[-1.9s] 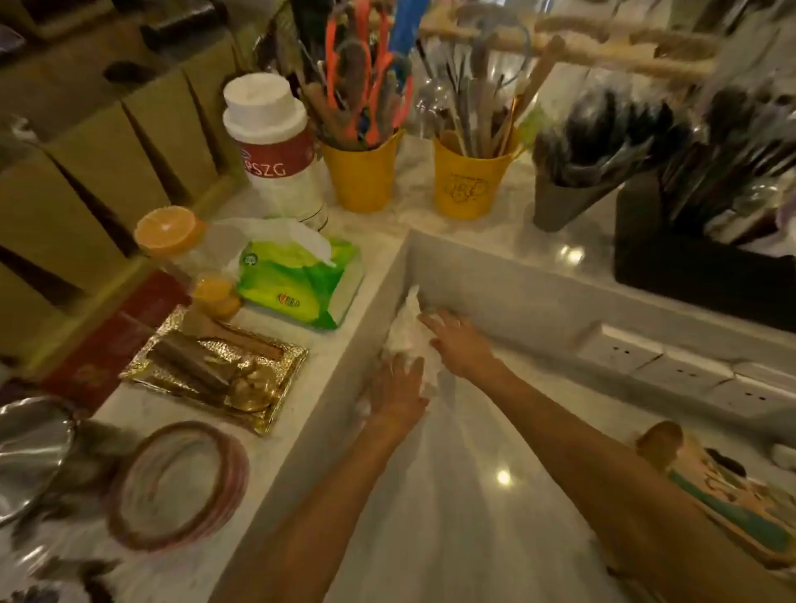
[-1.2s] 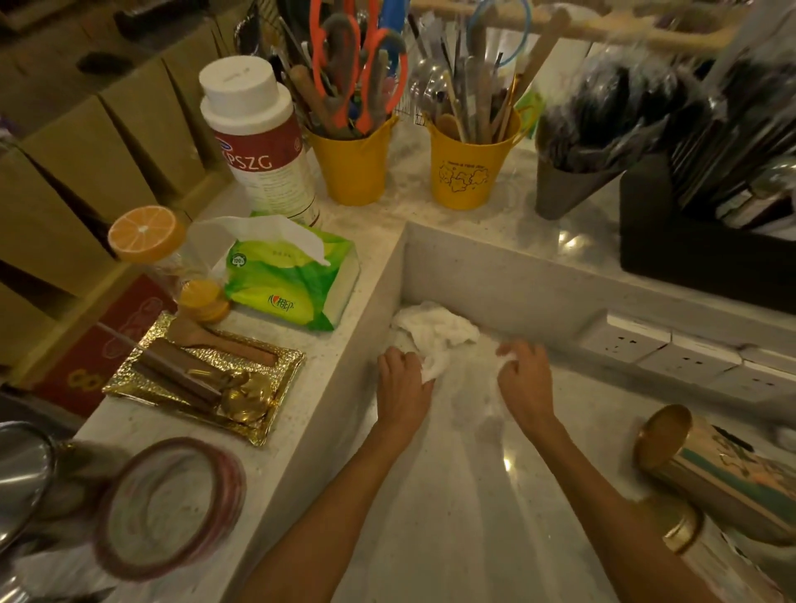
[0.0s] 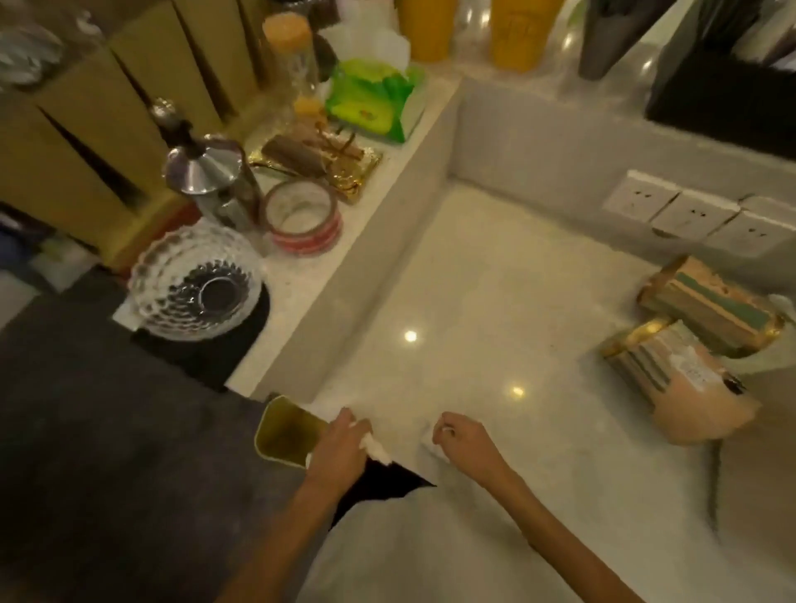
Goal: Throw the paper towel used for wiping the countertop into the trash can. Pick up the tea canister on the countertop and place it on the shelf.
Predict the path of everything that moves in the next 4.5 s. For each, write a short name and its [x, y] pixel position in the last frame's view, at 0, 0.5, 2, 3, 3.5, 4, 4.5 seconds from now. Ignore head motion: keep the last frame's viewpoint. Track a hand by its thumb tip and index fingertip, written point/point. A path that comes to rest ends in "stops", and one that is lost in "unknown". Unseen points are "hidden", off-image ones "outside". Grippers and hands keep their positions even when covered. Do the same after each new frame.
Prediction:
larger crumpled white paper towel: [368, 446] [195, 545] [268, 420] [216, 508] hidden hidden hidden
smaller crumpled white paper towel: [434, 441] [333, 461] [330, 436] [330, 436] hidden hidden hidden
gold panda tea canister: [682, 380] [682, 380] [682, 380] [682, 380] [682, 380] [682, 380] [657, 374]
left hand: [362, 449]/[368, 439] [205, 541]/[187, 517] [277, 440]/[277, 429] [219, 574]/[235, 546] [471, 580]/[483, 552] [565, 406]/[564, 392] [668, 385]/[644, 401]
right hand: [444, 433]/[437, 446] [323, 492]/[303, 484] [297, 447]/[303, 423] outside/[362, 593] outside [672, 490]/[673, 473] [715, 328]/[717, 320]

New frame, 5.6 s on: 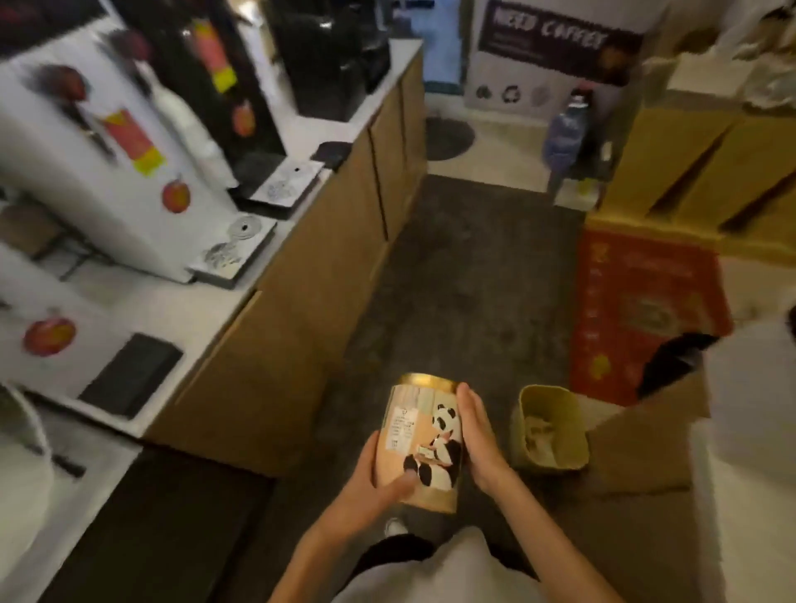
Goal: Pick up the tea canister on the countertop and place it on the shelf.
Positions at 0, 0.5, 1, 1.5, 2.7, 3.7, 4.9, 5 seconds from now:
gold panda tea canister: [420, 443] [173, 269] outside outside outside outside outside outside
left hand: [427, 478]/[400, 435] [197, 287]/[103, 264] outside outside outside outside outside outside
right hand: [457, 389]/[452, 387] [162, 188]/[167, 204] outside outside outside outside outside outside

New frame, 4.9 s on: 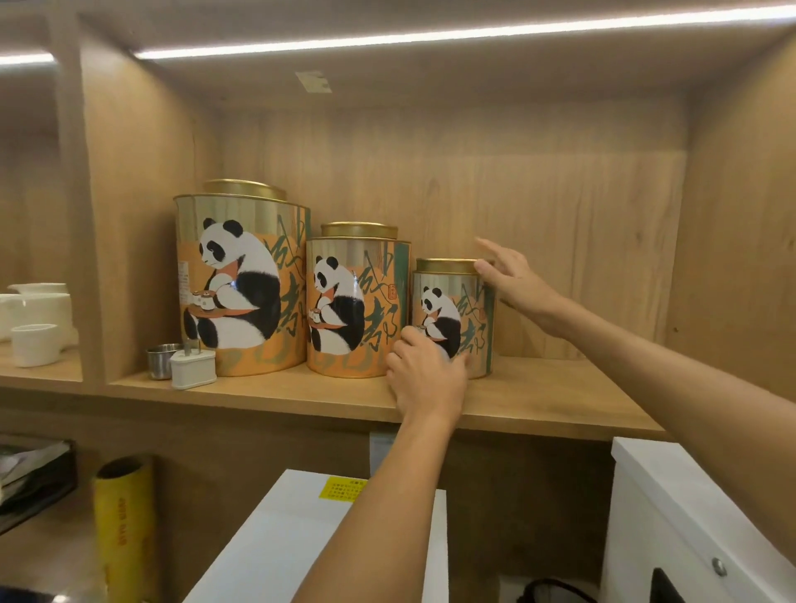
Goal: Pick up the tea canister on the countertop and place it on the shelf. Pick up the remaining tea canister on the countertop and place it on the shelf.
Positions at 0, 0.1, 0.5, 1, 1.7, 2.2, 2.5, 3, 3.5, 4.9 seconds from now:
left hand: [464, 350]/[416, 339] [447, 335]/[416, 334] [504, 273]/[492, 302] unknown
right hand: [477, 257]/[474, 240] [500, 247]/[505, 232] [697, 226]/[754, 265] unknown

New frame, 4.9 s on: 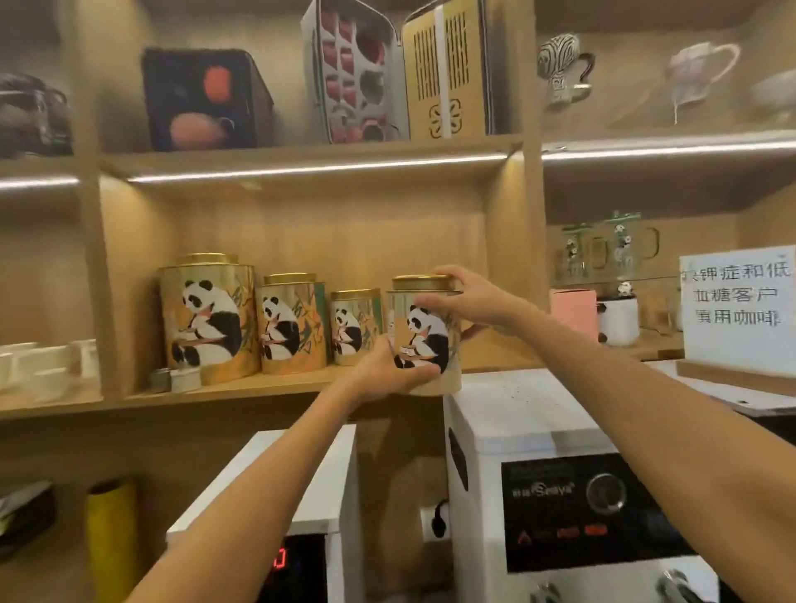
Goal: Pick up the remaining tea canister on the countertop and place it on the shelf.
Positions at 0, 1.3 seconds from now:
left hand: [445, 369]/[412, 338] [426, 352]/[398, 354]
right hand: [415, 299]/[430, 273] [413, 296]/[416, 284]

